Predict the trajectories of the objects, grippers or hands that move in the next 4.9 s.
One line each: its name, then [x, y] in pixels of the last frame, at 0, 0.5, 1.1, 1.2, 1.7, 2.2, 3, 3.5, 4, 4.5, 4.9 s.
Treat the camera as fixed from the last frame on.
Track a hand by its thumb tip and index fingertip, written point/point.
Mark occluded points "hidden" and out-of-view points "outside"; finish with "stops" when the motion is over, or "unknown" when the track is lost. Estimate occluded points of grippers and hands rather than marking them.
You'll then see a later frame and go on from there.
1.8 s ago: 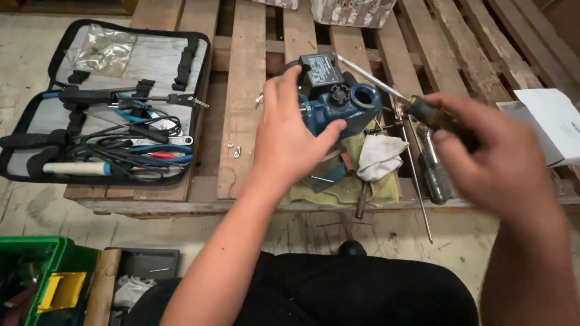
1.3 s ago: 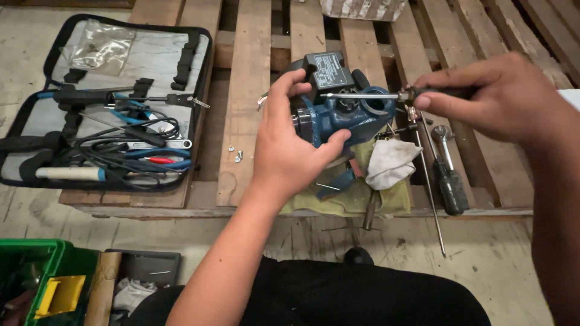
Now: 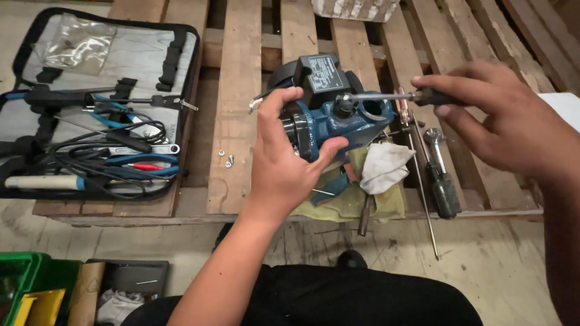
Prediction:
flathead screwdriver with black and yellow handle: [415, 96] [384, 90] [386, 133] [372, 143] [410, 99] [391, 97] [380, 119] [393, 127] [397, 99] [384, 112] [346, 129]
blue and black water pump: [328, 110] [330, 112] [328, 112] [326, 113] [326, 111] [324, 113] [322, 112] [315, 112] stops
left hand: [343, 141]/[295, 92] [345, 142]/[330, 95] [345, 142]/[301, 85] [344, 142]/[296, 88] [340, 141]/[294, 89] [339, 143]/[292, 89] [340, 140]/[286, 84] stops
right hand: [444, 113]/[415, 81] [417, 100]/[384, 75] [404, 167]/[393, 121] [386, 183]/[393, 133] [448, 132]/[419, 82] [419, 110]/[382, 93] [404, 152]/[368, 112] [402, 181]/[391, 128] [431, 109]/[391, 97] [419, 137]/[374, 103] [342, 165]/[350, 147]

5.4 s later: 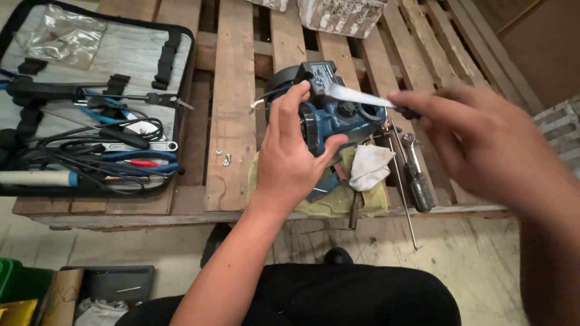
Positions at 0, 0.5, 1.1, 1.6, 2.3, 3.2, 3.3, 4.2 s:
flathead screwdriver with black and yellow handle: [397, 107] [387, 104] [368, 123] [391, 103] [357, 128] [348, 96] stops
left hand: [345, 137]/[306, 86] [343, 138]/[332, 91] [345, 137]/[322, 85] [343, 139]/[303, 98] stops
right hand: [428, 129]/[392, 100] [406, 113]/[372, 100] [370, 156]/[367, 129] [416, 112]/[385, 98] [351, 168]/[356, 126] [341, 119]/[353, 104] [333, 108]/[353, 104] [351, 120]/[358, 96]

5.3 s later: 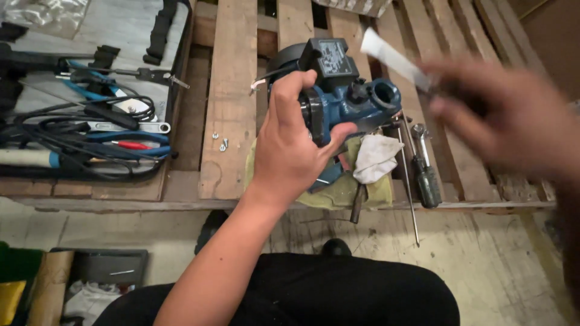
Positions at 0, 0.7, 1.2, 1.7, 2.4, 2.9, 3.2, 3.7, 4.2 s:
flathead screwdriver with black and yellow handle: [426, 84] [382, 105] [396, 64] [388, 86] [368, 103] [404, 87] [390, 86] [377, 103] [404, 81]
right hand: [435, 108]/[408, 70] [399, 150]/[382, 100] [399, 124]/[401, 55] [413, 96]/[385, 87] [350, 154]/[370, 93] [438, 95]/[405, 84] [413, 98]/[386, 86] [377, 155]/[378, 100] [433, 86]/[400, 78]

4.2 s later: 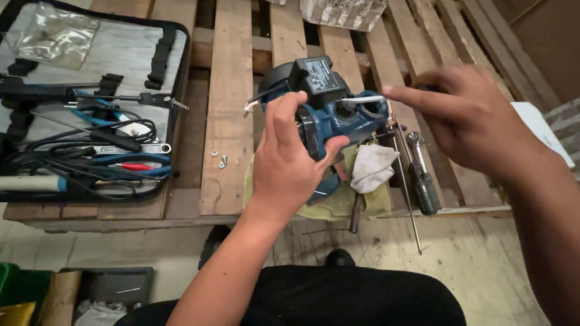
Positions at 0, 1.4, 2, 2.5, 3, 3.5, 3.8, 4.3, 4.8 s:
flathead screwdriver with black and yellow handle: [391, 97] [375, 136] [419, 74] [407, 107] [380, 113] [367, 119] [356, 122] [364, 124] [398, 103]
blue and black water pump: [327, 110] [327, 110] [338, 109] [341, 108] [343, 112] [343, 117] [341, 113] [340, 110] [335, 106]
black ridged pump plug: [345, 107] [347, 106] [350, 104] [350, 104] [349, 104] [353, 106] [351, 101] [358, 102] [347, 102]
left hand: [345, 139]/[304, 100] [344, 136]/[315, 100] [378, 123]/[344, 97] [360, 114]/[347, 91] [354, 147]/[352, 81] [349, 133]/[343, 71] [349, 119]/[342, 68] [348, 126]/[341, 66] [368, 118]/[323, 68]
right hand: [421, 101]/[387, 95] [374, 144]/[364, 121] [434, 95]/[415, 56] [425, 129]/[404, 101] [406, 133]/[372, 107] [392, 156]/[368, 115] [356, 163]/[358, 113] [363, 158]/[366, 121] [419, 120]/[387, 96]

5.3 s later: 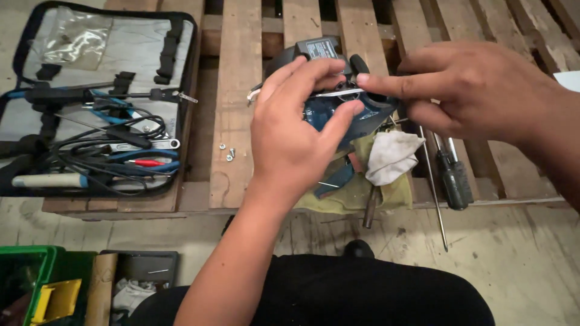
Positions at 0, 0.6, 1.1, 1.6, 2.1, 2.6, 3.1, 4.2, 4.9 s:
flathead screwdriver with black and yellow handle: [372, 90] [362, 92] [349, 91] [437, 63] [374, 87] [366, 100] [352, 98] [385, 77] [394, 78]
blue and black water pump: [331, 100] [332, 89] [327, 87] [330, 91] [325, 99] [329, 101] [331, 93] [327, 95] [333, 91]
black ridged pump plug: [348, 93] [348, 83] [344, 81] [343, 84] [335, 93] [335, 98] [342, 88] [343, 93] [345, 91]
left hand: [359, 102]/[343, 70] [346, 98]/[307, 38] [333, 93]/[309, 37] [343, 127]/[327, 80] [341, 125]/[318, 66] [352, 135]/[326, 83] [350, 110]/[315, 54] [357, 123]/[343, 72] [365, 118]/[344, 75]
right hand: [415, 100]/[364, 85] [390, 138]/[365, 86] [342, 146]/[355, 81] [443, 89]/[426, 10] [420, 109]/[367, 84] [408, 126]/[359, 96] [359, 158]/[359, 93] [422, 89]/[363, 74] [412, 93]/[391, 62]

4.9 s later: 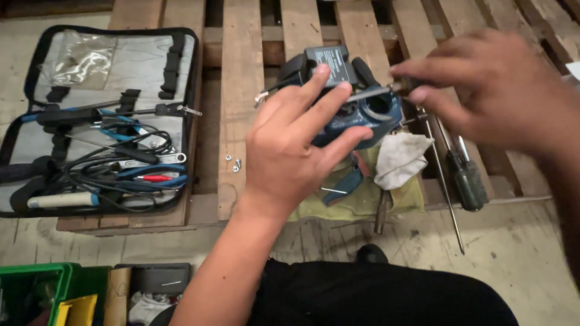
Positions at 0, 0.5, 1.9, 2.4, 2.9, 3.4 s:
flathead screwdriver with black and yellow handle: [397, 87] [389, 139] [403, 104] [388, 136] [382, 174] [426, 101]
left hand: [369, 130]/[345, 90] [371, 128]/[351, 80] [365, 132]/[350, 83] [370, 127]/[340, 52] [364, 128]/[333, 83] [357, 109]/[341, 86]
right hand: [416, 101]/[393, 70] [402, 178]/[405, 119] [433, 107]/[404, 102] [401, 178]/[398, 128] [367, 264]/[383, 167] [453, 130]/[430, 84]

